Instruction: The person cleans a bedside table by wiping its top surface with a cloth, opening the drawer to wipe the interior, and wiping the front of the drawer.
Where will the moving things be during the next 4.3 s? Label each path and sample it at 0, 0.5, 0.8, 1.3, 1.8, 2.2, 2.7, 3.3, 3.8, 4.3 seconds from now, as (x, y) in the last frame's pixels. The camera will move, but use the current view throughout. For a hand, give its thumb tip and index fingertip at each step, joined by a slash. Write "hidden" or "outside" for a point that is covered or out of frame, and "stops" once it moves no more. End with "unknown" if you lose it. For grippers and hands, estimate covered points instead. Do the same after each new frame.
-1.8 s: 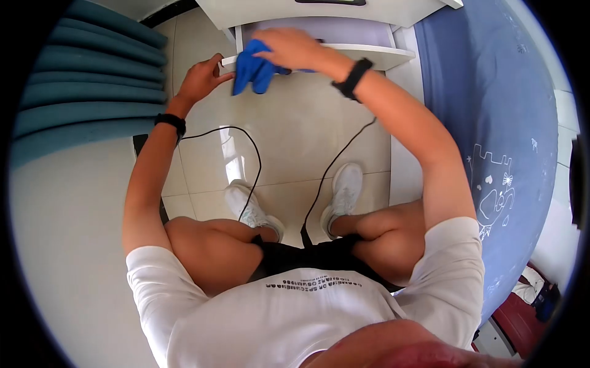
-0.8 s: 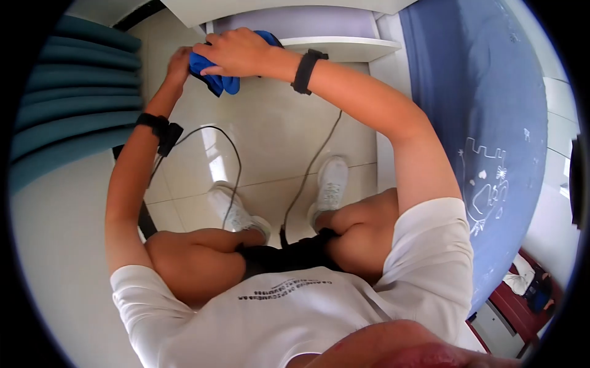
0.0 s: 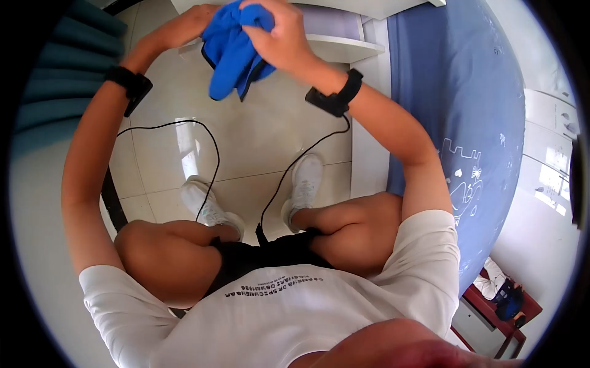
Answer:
blue cleaning cloth: (236, 48) (326, 50) (344, 35) (358, 51) (358, 58) (307, 55) (314, 55) (327, 53) (315, 71) (269, 68)
left hand: (228, 12)/(230, 18) (296, 36)/(297, 23) (304, 29)/(308, 16) (307, 38)/(309, 24) (299, 49)/(303, 38) (285, 47)/(289, 35) (296, 51)/(281, 42) (291, 62)/(304, 51) (263, 77)/(272, 73) (259, 48)/(267, 22)
right hand: (243, 31)/(239, 11) (335, 44)/(332, 31) (352, 33)/(354, 19) (365, 35)/(368, 25) (359, 41)/(365, 32) (323, 56)/(324, 37) (326, 65)/(329, 42) (334, 64)/(343, 43) (319, 81)/(321, 55) (276, 81)/(266, 51)

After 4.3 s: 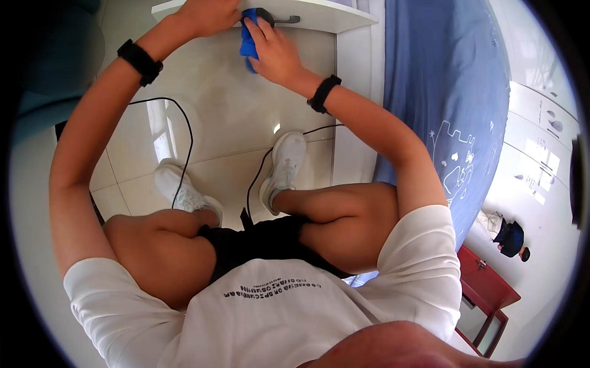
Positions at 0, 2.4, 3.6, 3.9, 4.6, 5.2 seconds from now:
blue cleaning cloth: (251, 37) hidden (351, 27) (300, 33) (332, 30) (357, 17)
white drawer with black handle: (273, 6) (273, 6) (273, 6) (275, 4) (275, 15) (267, 23)

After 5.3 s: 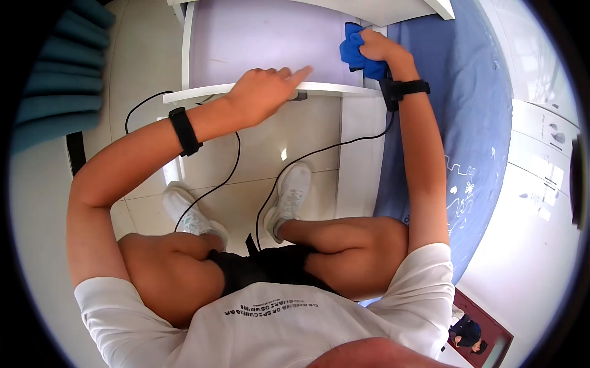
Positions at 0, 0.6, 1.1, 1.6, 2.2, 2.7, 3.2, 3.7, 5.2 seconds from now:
blue cleaning cloth: (358, 52) (357, 53) (356, 56) (358, 57) (332, 54) (205, 59) (207, 42) (275, 34) (167, 46)
left hand: (282, 91)/(313, 66) (264, 90)/(293, 77) (238, 59)/(227, 46) (187, 36)/(181, 41) (185, 33)/(189, 41) (177, 23)/(196, 44) (177, 41)/(174, 66) (202, 54)/(186, 55) (183, 14)/(190, 8)
right hand: (367, 46)/(359, 43) (360, 42)/(361, 35) (355, 36)/(355, 19) (355, 41)/(358, 26) (316, 29)/(303, 16) (206, 45)/(194, 48) (203, 34)/(199, 33) (266, 17)/(269, 14) (224, 5)/outside

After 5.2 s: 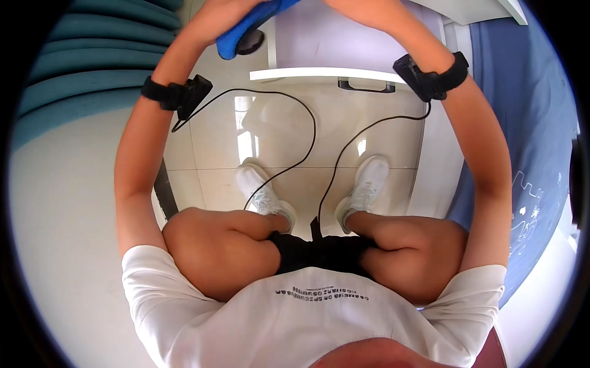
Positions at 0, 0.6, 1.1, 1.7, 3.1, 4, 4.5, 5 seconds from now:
blue cleaning cloth: (249, 26) (267, 53) (263, 32) (258, 19) (267, 10) (287, 49) (298, 59) (390, 79)
left hand: outside (273, 55)/(255, 51) (276, 28)/(275, 25) (265, 8)/(263, 6) outside/(280, 6) (292, 62)/(288, 51) (292, 72)/(301, 56) (371, 81)/(385, 56)
right hand: outside (341, 53)/(321, 52) (332, 54)/(329, 56) (333, 56)/(348, 60) (347, 53)/(347, 42) (389, 40)/(385, 18) (408, 39)/(395, 15) (404, 35)/(383, 11)

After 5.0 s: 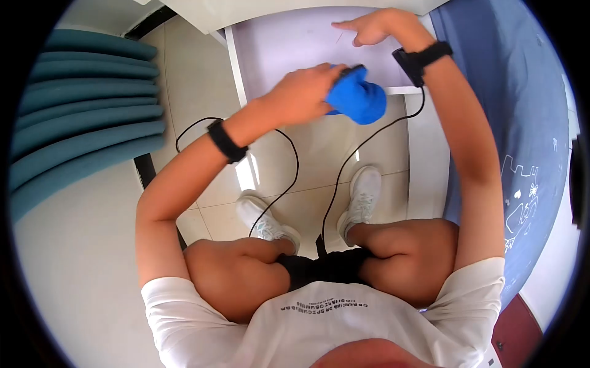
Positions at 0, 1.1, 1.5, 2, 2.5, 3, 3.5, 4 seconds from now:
blue cleaning cloth: (355, 96) (344, 80) (347, 67) (321, 75) (341, 64) (349, 56) (375, 61) (332, 73)
left hand: (336, 102)/(346, 74) (299, 119)/(310, 93) (290, 117)/(297, 100) (289, 112)/(306, 95) (287, 123)/(308, 96) (279, 119)/(304, 97) (284, 108)/(261, 93) (281, 115)/(269, 103)
right hand: (363, 45)/(340, 24) (348, 91)/(353, 79) (336, 60)/(326, 48) (319, 67)/(308, 64) (331, 47)/(320, 43) (339, 38)/(322, 29) (366, 55)/(358, 36) (332, 75)/(312, 55)

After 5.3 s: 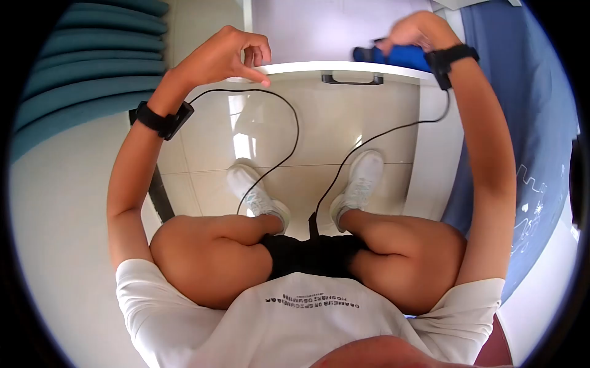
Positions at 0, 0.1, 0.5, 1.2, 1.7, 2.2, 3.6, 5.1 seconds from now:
blue cleaning cloth: (396, 55) (393, 57) (256, 59) (271, 52) (276, 44) (264, 50) (389, 50) (398, 25)
left hand: (266, 80)/(259, 60) (260, 80)/(251, 62) (255, 85)/(282, 32) (283, 57)/(265, 45) (275, 37)/(266, 21) (289, 37)/(292, 34) (302, 72)/(309, 64) (302, 71)/(312, 60)
right hand: (372, 46)/(378, 50) (377, 53)/(383, 55) (252, 92)/(246, 71) (339, 91)/(323, 71) (347, 83)/(338, 74) (276, 57)/(292, 33) (393, 53)/(401, 52) (405, 48)/(404, 27)

